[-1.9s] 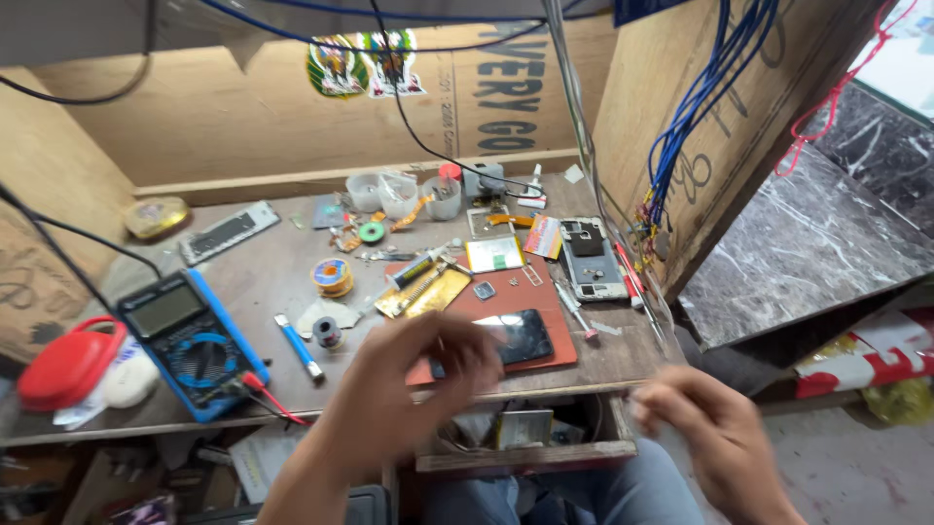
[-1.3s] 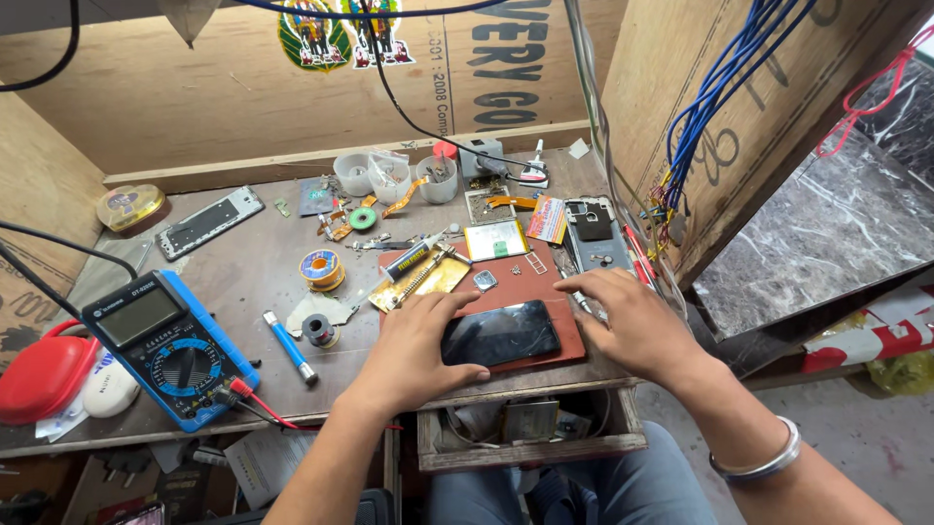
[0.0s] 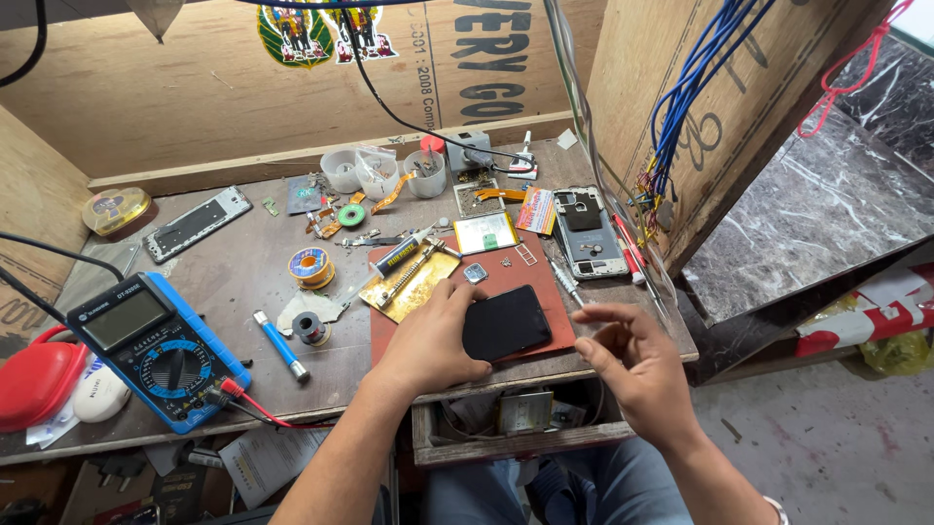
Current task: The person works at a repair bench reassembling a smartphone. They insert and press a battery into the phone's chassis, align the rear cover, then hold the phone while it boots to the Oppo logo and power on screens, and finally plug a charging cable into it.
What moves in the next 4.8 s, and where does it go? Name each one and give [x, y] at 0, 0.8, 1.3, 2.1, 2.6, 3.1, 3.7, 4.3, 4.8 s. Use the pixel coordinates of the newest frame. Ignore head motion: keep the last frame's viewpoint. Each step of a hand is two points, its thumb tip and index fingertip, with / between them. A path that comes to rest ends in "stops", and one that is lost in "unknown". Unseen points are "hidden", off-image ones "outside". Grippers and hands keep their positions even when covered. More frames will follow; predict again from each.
black smartphone with open back: [496, 325] [414, 279] [384, 283] [424, 288] [420, 288] [422, 289] stops
silver phone battery with yellow edges: [485, 232] [485, 232] [485, 232] [485, 232] [485, 232] [470, 233] [488, 205] [552, 285] [526, 279]
wooden bench drawer: [522, 423] [519, 428] [524, 425] [509, 416] [492, 405] stops
left hand: [485, 372]/[479, 299] [386, 290]/[438, 253] [346, 301]/[409, 253] [387, 293]/[448, 271] [398, 285]/[437, 258] [427, 305]/[442, 261] [421, 296]/[442, 258] [421, 298]/[439, 264] [422, 299]/[443, 266]
right hand: [581, 348]/[583, 315] [530, 450]/[536, 416] [529, 458]/[530, 468] [519, 383]/[514, 384] [492, 262]/[496, 246] [457, 242]/[497, 193] [492, 185]/[521, 155] [558, 254]/[526, 265] [535, 277]/[550, 253]

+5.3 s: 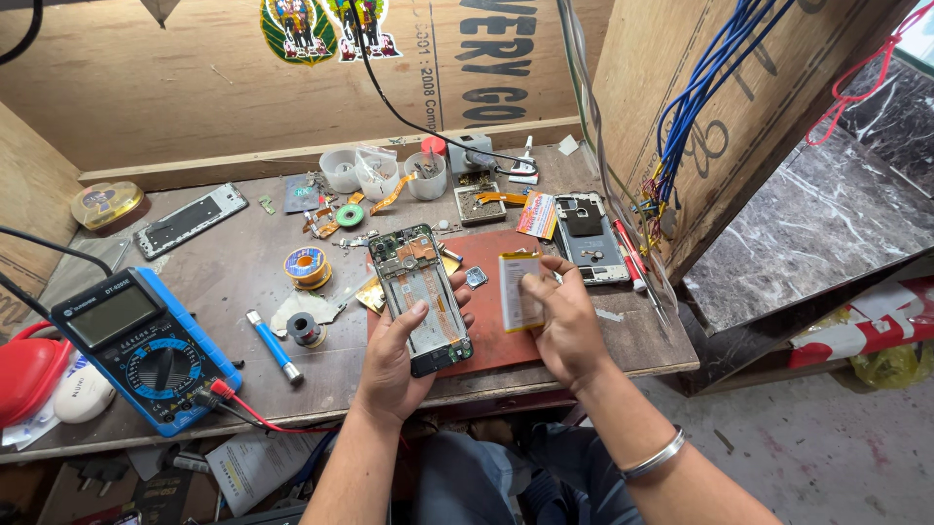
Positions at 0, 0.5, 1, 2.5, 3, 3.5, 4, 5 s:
black smartphone with open back: [420, 299] [421, 299] [422, 300] [426, 298] [427, 302] [431, 303] stops
silver phone battery with yellow edges: [521, 290] [590, 294] [580, 296] [427, 320] [429, 320] [432, 321] stops
left hand: [425, 301]/[444, 267] [427, 305]/[441, 270] [433, 310]/[444, 271] [421, 321]/[440, 276] [438, 319]/[448, 279] [442, 316]/[448, 279] [446, 319]/[454, 284] [451, 323]/[459, 288]
right hand: [536, 279]/[541, 264] [604, 270]/[573, 282] [601, 270]/[570, 287] [457, 322]/[437, 283] [461, 319]/[466, 311] [463, 318]/[474, 312] [498, 300]/[500, 296] [490, 314]/[485, 312]

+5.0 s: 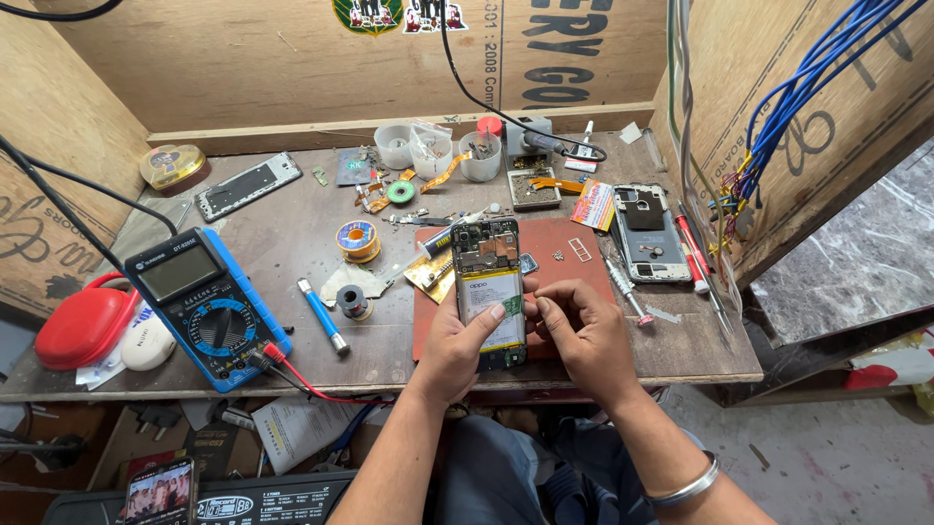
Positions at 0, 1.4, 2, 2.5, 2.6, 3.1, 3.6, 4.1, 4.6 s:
black smartphone with open back: [489, 292] [492, 294] [490, 294] [490, 294] [490, 294] [497, 294] [501, 298] stops
left hand: [504, 308]/[512, 273] [506, 309]/[512, 274] [505, 310]/[512, 275] [504, 308]/[511, 273] [504, 308]/[511, 273] [508, 317]/[507, 279] [512, 321]/[510, 282] stops
right hand: [542, 302]/[536, 300] [544, 306]/[538, 301] [543, 305]/[537, 302] [543, 306]/[537, 301] [543, 305]/[539, 302] [506, 287]/[513, 272] stops

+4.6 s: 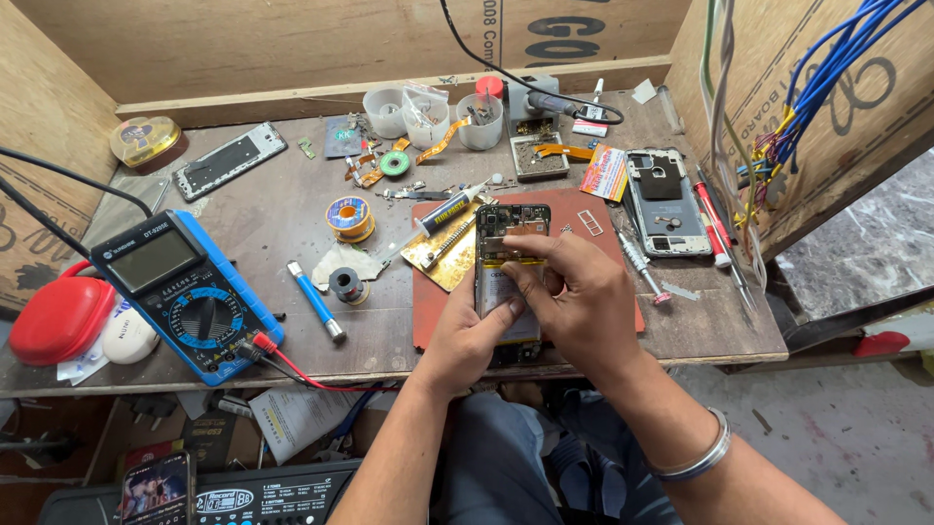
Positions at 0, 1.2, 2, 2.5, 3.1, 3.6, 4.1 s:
black smartphone with open back: [511, 277] [512, 296] [516, 296] stops
silver phone battery with yellow edges: [505, 299] [509, 329] stops
left hand: [517, 303]/[518, 259] [493, 293]/[515, 263] [497, 291]/[519, 263] [494, 283]/[506, 246] [493, 285]/[504, 245] [498, 293]/[506, 248] [502, 301]/[503, 249]
right hand: [510, 270]/[513, 244] [523, 317]/[516, 281] [524, 316]/[520, 285] [523, 313]/[519, 280] [522, 313]/[515, 280] [522, 312]/[518, 285] [522, 311]/[516, 287]

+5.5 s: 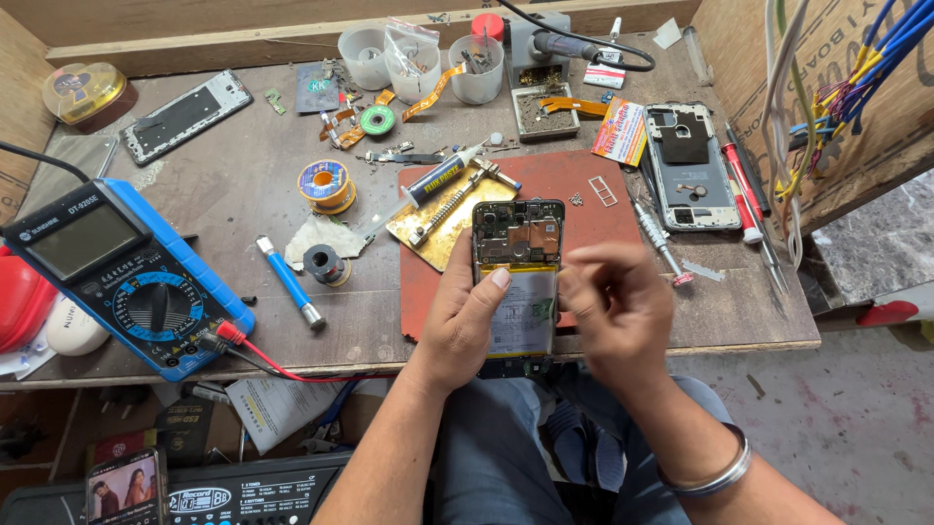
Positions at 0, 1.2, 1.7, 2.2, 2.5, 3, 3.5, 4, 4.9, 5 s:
left hand: [502, 276]/[512, 222] [515, 278]/[520, 226] [515, 274]/[522, 227] [515, 274]/[526, 226] [516, 275]/[526, 227] [514, 274]/[521, 220] [516, 276]/[523, 228] [522, 279]/[529, 231] [515, 283]/[513, 225] [514, 284]/[512, 228]
right hand: [566, 272]/[575, 247] [563, 265]/[592, 223] [564, 262]/[612, 238] [573, 264]/[600, 215] [563, 266]/[598, 215] [571, 264]/[599, 223] [567, 268]/[594, 223] [566, 269]/[597, 223] [571, 268]/[591, 209] [570, 267]/[590, 210]

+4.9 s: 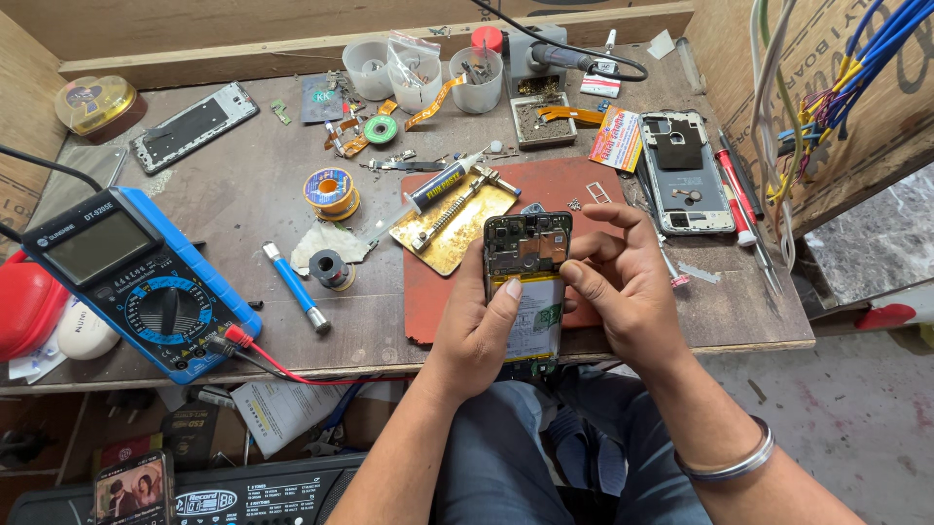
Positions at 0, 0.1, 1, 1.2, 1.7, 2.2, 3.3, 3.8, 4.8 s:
black smartphone with open back: [527, 292] [527, 292] [525, 289] [526, 290] [525, 291] [517, 296] [516, 283] [512, 277] [487, 233]
silver phone battery with yellow edges: [531, 316] [531, 316] [528, 314] [528, 315] [526, 315] [523, 318] [522, 302] [515, 295] [504, 256]
left hand: [515, 286]/[512, 230] [514, 286]/[512, 232] [515, 275]/[517, 228] [517, 278]/[521, 229] [508, 269]/[519, 229] [503, 263]/[516, 234] [507, 248]/[515, 218] [506, 240]/[516, 213] [463, 224]/[466, 173]
right hand: [570, 270]/[587, 213] [568, 269]/[587, 214] [564, 263]/[602, 225] [567, 264]/[595, 211] [563, 266]/[589, 208] [554, 269]/[580, 212] [550, 254]/[571, 205] [549, 239]/[565, 196] [497, 306]/[503, 241]

